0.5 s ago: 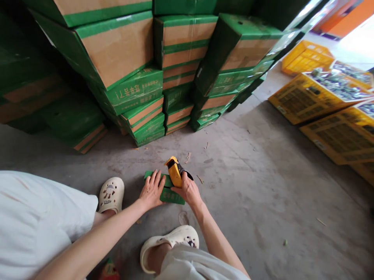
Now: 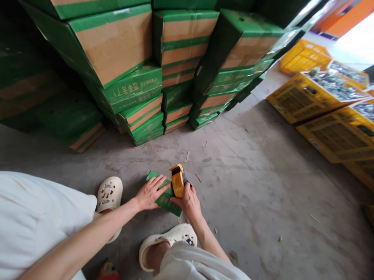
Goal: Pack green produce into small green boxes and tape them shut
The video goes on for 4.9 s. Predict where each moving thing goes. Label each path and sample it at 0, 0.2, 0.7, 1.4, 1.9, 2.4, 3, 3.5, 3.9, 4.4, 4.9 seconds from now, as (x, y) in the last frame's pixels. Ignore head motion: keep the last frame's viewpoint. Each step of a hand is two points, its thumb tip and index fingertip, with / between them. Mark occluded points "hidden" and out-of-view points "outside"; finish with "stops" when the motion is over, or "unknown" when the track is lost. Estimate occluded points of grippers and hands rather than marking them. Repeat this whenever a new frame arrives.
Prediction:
small green cardboard box: (164, 194) (161, 197) (163, 194) (161, 194) (162, 195) (163, 195) (161, 196) (156, 195) stops
yellow tape dispenser: (178, 181) (178, 182) (181, 178) (175, 180) (176, 179) (176, 185) (161, 191) (162, 190) (160, 191) (159, 189) (158, 193)
left hand: (160, 205)/(169, 184) (158, 204)/(167, 187) (159, 205)/(168, 188) (160, 207)/(165, 188) (162, 206)/(167, 181) (161, 209)/(166, 183) (161, 210)/(164, 183) (140, 175)/(144, 179) (147, 179)/(147, 181) (148, 178)/(148, 180) (149, 186)/(148, 188)
right hand: (174, 197)/(181, 188) (174, 199)/(181, 189) (179, 190)/(185, 183) (172, 193)/(177, 181) (171, 193)/(179, 184) (178, 185)/(179, 189) (162, 194)/(170, 197) (163, 188)/(171, 195) (161, 189)/(168, 195) (159, 189)/(168, 196) (158, 194)/(170, 198)

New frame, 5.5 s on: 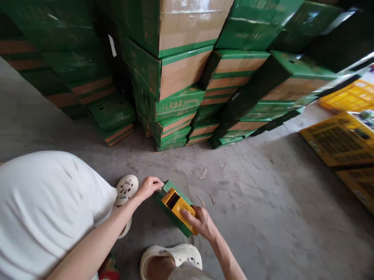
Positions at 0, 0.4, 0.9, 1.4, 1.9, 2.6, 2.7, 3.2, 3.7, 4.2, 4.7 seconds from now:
left hand: (160, 182)/(160, 185) (150, 173)/(150, 176) (151, 173)/(151, 176) (153, 178)/(154, 181) (160, 184)/(160, 186) (158, 207)/(168, 180) (160, 213)/(174, 183) (164, 211)/(177, 188) (162, 210)/(175, 187) (160, 210)/(176, 187) (164, 213)/(177, 189)
right hand: (181, 210)/(191, 220) (183, 208)/(194, 221) (184, 211)/(195, 223) (182, 209)/(193, 221) (182, 208)/(193, 220) (182, 208)/(194, 220) (181, 209)/(194, 220) (177, 199)/(190, 212) (180, 202)/(193, 216) (183, 208)/(194, 221) (182, 207)/(189, 218)

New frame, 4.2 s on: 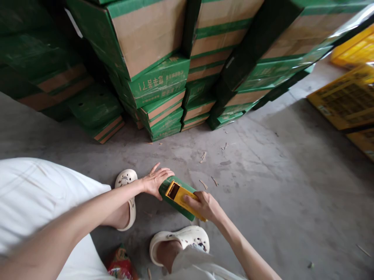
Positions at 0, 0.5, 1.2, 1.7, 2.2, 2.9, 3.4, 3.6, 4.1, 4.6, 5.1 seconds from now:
small green cardboard box: (178, 198) (180, 200) (183, 200) (181, 196) (180, 197) (176, 196) (174, 196) (174, 197) (174, 198) (176, 198) (186, 204)
yellow tape dispenser: (185, 200) (183, 201) (190, 205) (190, 207) (207, 219) (217, 232) (214, 230) (215, 231) (230, 246) (215, 224) (213, 230)
left hand: (162, 200)/(175, 175) (166, 202)/(177, 177) (168, 207)/(179, 176) (174, 207)/(182, 181) (174, 206)/(182, 182) (179, 212)/(191, 190) (186, 221)/(199, 197) (183, 220)/(197, 197) (183, 222)/(197, 198) (169, 213)/(192, 193) (187, 196)/(184, 189)
right hand: (183, 196)/(196, 207) (183, 195)/(191, 204) (189, 201)/(199, 211) (191, 205)/(200, 215) (205, 214)/(217, 229) (214, 227)/(227, 243) (209, 224)/(221, 239) (211, 228)/(224, 243) (226, 239)/(236, 255) (214, 220)/(219, 227) (218, 232)/(221, 241)

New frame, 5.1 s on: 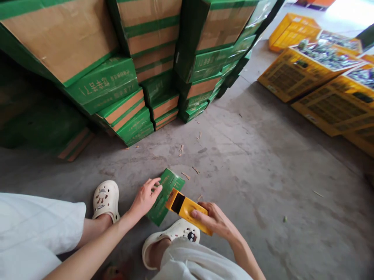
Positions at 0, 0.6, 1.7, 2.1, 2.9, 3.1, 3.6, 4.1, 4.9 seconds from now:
small green cardboard box: (164, 196) (163, 195) (162, 196) (161, 188) (151, 184) (148, 181) (145, 175) (158, 189) (145, 178)
yellow tape dispenser: (189, 212) (182, 212) (190, 214) (184, 209) (192, 217) (181, 205) (168, 193) (182, 199) (192, 213)
left hand: (164, 187)/(163, 182) (162, 187)/(161, 188) (155, 181)/(154, 171) (160, 207)/(159, 175) (143, 185)/(143, 167) (138, 179)/(139, 165) (151, 189)/(143, 163) (156, 191)/(150, 171) (144, 196)/(143, 169)
right hand: (191, 211)/(198, 219) (185, 214)/(194, 224) (189, 213)/(200, 222) (181, 206)/(193, 216) (191, 216)/(200, 226) (179, 202)/(189, 211) (164, 189)/(174, 198) (178, 195)/(190, 206) (189, 209)/(202, 221)

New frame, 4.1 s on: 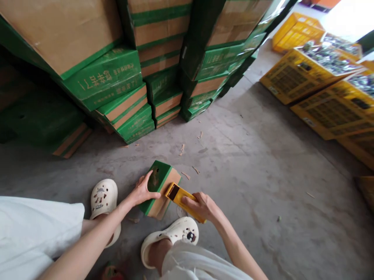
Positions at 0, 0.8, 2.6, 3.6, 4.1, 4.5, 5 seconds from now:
small green cardboard box: (160, 190) (147, 179) hidden (132, 164) (131, 164) (132, 166) (121, 160)
yellow tape dispenser: (185, 201) (195, 216) (174, 193) stops
left hand: (157, 192)/(151, 170) (145, 197)/(144, 169) unknown
right hand: (181, 197)/(192, 208) (192, 213)/(205, 225) (172, 187)/(178, 197) (173, 187)/(178, 201) (173, 188)/(178, 201) (173, 188)/(177, 201) (175, 187)/(180, 199)

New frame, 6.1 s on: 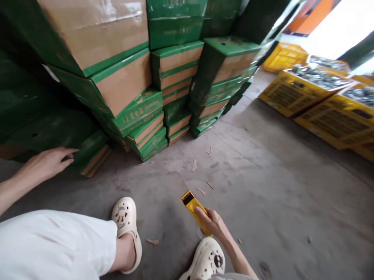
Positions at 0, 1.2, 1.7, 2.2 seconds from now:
yellow tape dispenser: (196, 212) (232, 242) (231, 249) hidden
left hand: (73, 157)/(80, 150) (181, 208)/(189, 216) unknown
right hand: (196, 207)/(204, 220) (228, 249)/(230, 249) outside unknown

